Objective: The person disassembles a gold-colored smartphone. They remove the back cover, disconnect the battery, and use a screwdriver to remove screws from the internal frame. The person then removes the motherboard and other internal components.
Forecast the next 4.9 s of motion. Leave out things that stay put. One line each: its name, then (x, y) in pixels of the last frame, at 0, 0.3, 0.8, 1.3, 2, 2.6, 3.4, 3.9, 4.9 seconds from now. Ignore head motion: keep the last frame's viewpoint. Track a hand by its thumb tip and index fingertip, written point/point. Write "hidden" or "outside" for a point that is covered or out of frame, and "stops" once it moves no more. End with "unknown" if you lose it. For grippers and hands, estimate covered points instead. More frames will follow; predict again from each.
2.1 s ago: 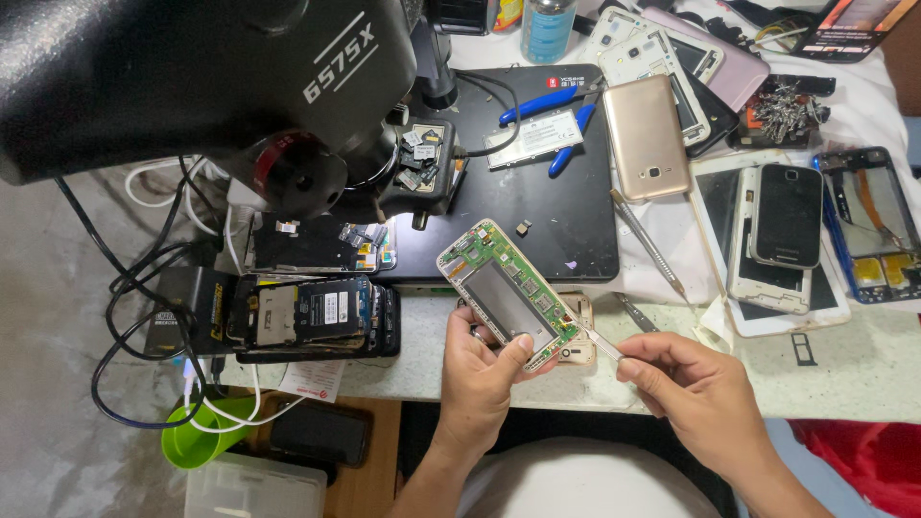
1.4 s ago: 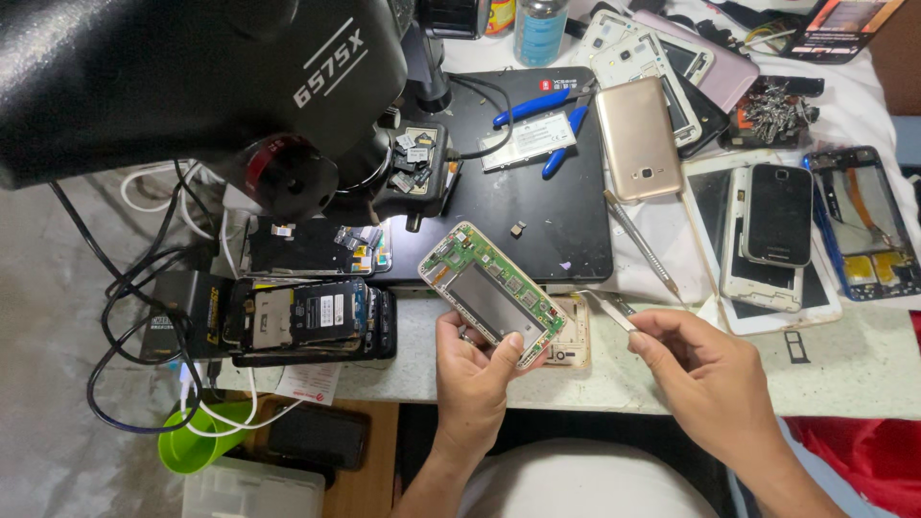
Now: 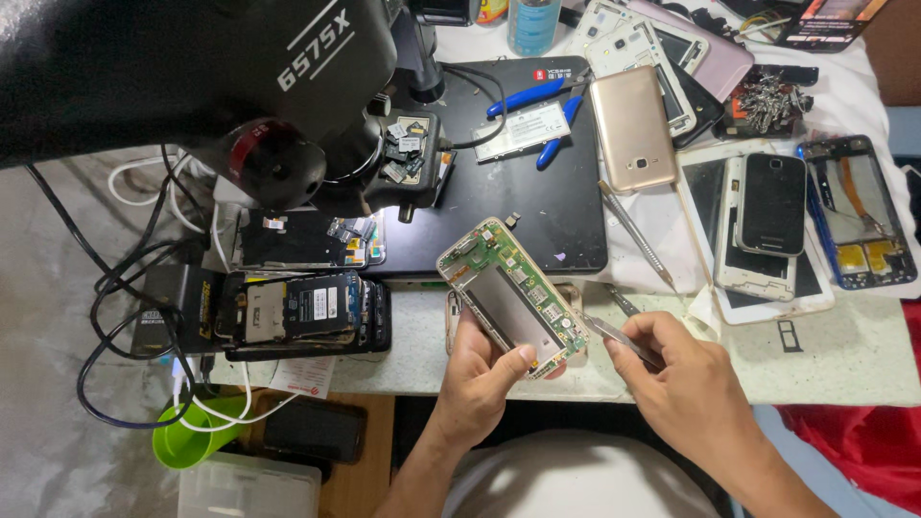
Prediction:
curved metal tweezers: (633, 347) (648, 336) (608, 332) (598, 327) (636, 339) (624, 343) (625, 344) (625, 345) (626, 383)
left hand: (530, 349)/(515, 288) (526, 346)/(504, 290) (534, 346)/(513, 304) (537, 352)/(525, 316) (523, 341)/(495, 289) (523, 342)/(494, 285) (521, 343)/(506, 298) (521, 341)/(504, 297) (526, 339)/(512, 299)
right hand: (610, 345)/(628, 339) (637, 340)/(651, 328) (576, 334)/(577, 319) (567, 330)/(573, 323) (637, 352)/(647, 326) (635, 362)/(638, 348) (651, 366)/(636, 336) (630, 351)/(634, 336) (609, 383)/(602, 349)

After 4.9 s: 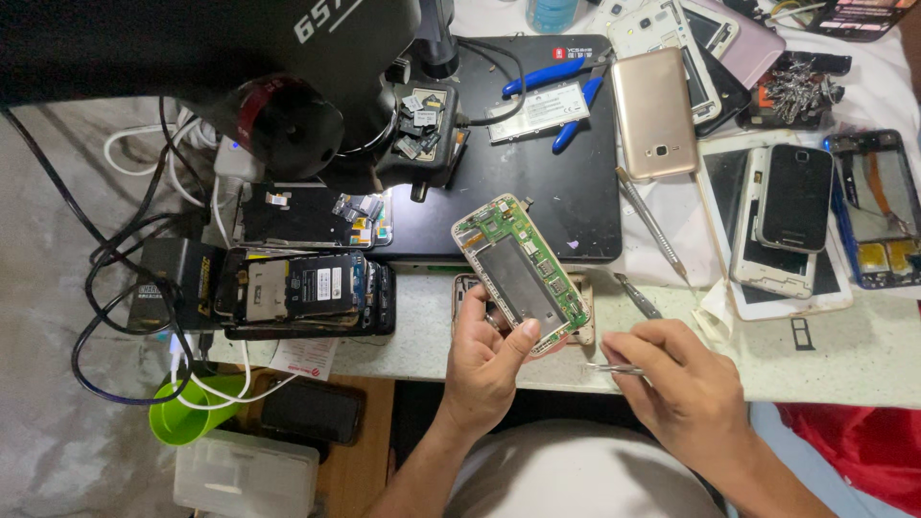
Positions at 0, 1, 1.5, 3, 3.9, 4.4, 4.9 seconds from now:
curved metal tweezers: (636, 371) (591, 388) (597, 394) (641, 344) (620, 354) (629, 350) (630, 336)
right hand: (618, 371)/(613, 336) (587, 366)/(575, 326) (590, 376)/(578, 331) (647, 357)/(644, 331) (624, 363)/(614, 349) (638, 363)/(631, 343) (630, 343)/(632, 324)

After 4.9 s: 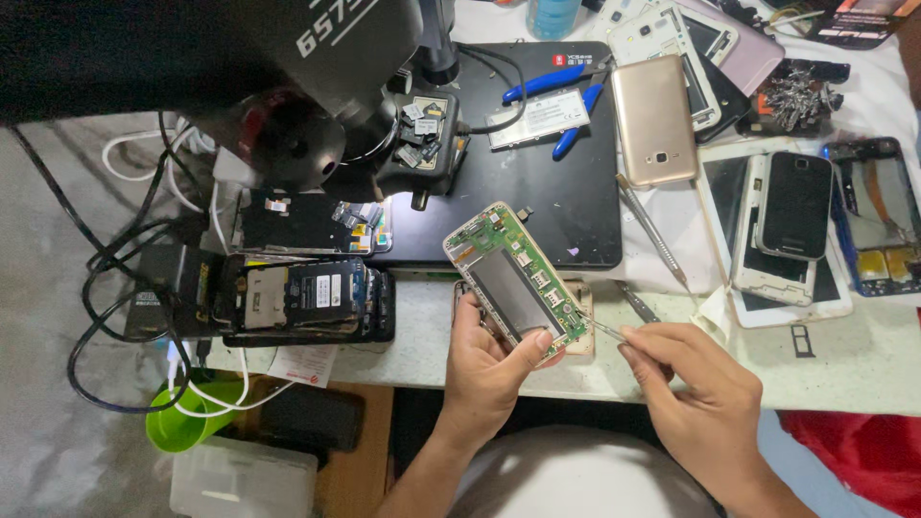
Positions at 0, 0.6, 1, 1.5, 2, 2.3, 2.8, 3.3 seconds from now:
opened smartphone with green motherboard: (515, 282) (517, 283) (516, 281) (507, 291) (497, 295) (498, 297) (511, 303) (515, 302)
curved metal tweezers: (629, 341) (633, 339) (617, 337) (614, 348) (596, 358) (607, 352) (613, 315) (583, 332)
left hand: (544, 333)/(514, 284) (544, 335)/(517, 282) (542, 335)/(517, 283) (540, 343)/(525, 283) (528, 344)/(503, 271) (535, 343)/(514, 280) (541, 351)/(532, 288) (541, 346)/(528, 290)
right hand: (630, 348)/(632, 329) (633, 349)/(626, 329) (628, 348)/(620, 334) (627, 355)/(613, 345) (607, 365)/(590, 354) (613, 366)/(605, 350) (611, 325)/(607, 302) (601, 350)/(582, 314)

